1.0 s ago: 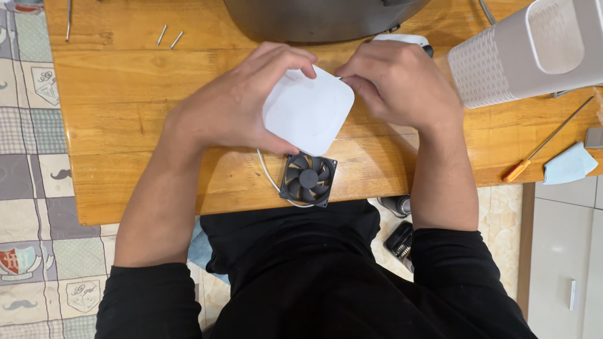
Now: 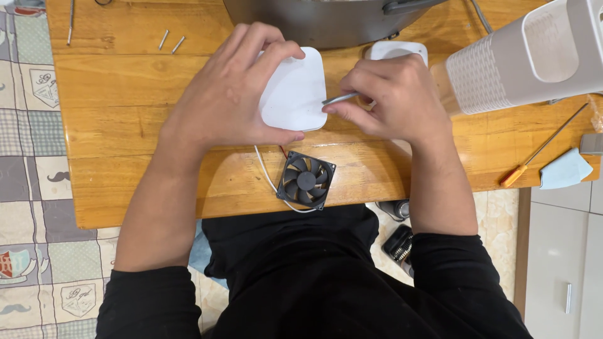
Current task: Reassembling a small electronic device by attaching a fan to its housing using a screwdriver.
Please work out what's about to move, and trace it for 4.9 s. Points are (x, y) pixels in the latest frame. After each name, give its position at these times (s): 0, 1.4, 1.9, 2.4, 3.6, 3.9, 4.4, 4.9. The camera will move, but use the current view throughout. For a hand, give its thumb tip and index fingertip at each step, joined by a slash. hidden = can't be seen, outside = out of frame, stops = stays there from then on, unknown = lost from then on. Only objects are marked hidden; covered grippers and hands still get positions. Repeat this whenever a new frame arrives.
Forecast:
white square plastic lid: (290, 89) hidden hidden (166, 11) stops
black screwdriver handle: hidden hidden hidden (375, 81) (356, 79) (354, 61) (356, 54) (349, 53)
metal screwdriver shaft: (341, 98) (334, 115) (336, 112) (348, 80) (304, 77) (269, 47) (266, 59) (256, 55)
right hand: (321, 103)/(349, 93) (316, 136)/(329, 108) (317, 131)/(329, 106) (342, 85)/(340, 67) (330, 88)/(351, 80) (339, 62)/(350, 51) (361, 63)/(357, 39) (349, 58)/(342, 35)

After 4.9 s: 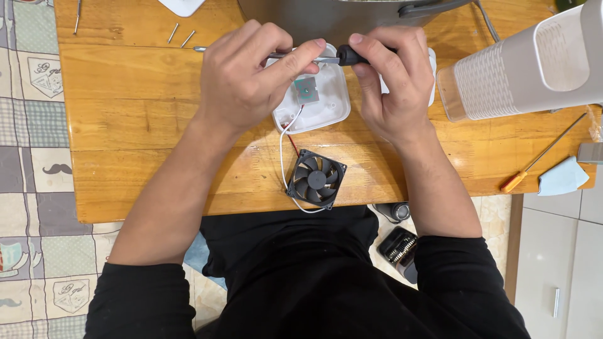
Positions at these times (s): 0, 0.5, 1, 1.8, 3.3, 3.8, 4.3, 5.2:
black screwdriver handle: (363, 56) (364, 61) (363, 70) (367, 68) (360, 72) (376, 60) (354, 51) (342, 40)
metal screwdriver shaft: (269, 55) (266, 60) (275, 69) (299, 55) (302, 54) (321, 82) (315, 81) (313, 85)
left hand: (322, 55)/(323, 42) (319, 51)/(319, 51) (320, 68)/(321, 54) (300, 53)/(288, 47) (308, 52)/(303, 49) (330, 96)/(322, 84) (311, 82)/(315, 86) (306, 85)/(308, 87)
right hand: (363, 60)/(356, 38) (348, 58)/(337, 55) (344, 62)/(331, 64) (356, 75)/(360, 52) (347, 75)/(349, 56) (354, 78)/(377, 43) (337, 74)/(357, 29) (324, 65)/(361, 17)

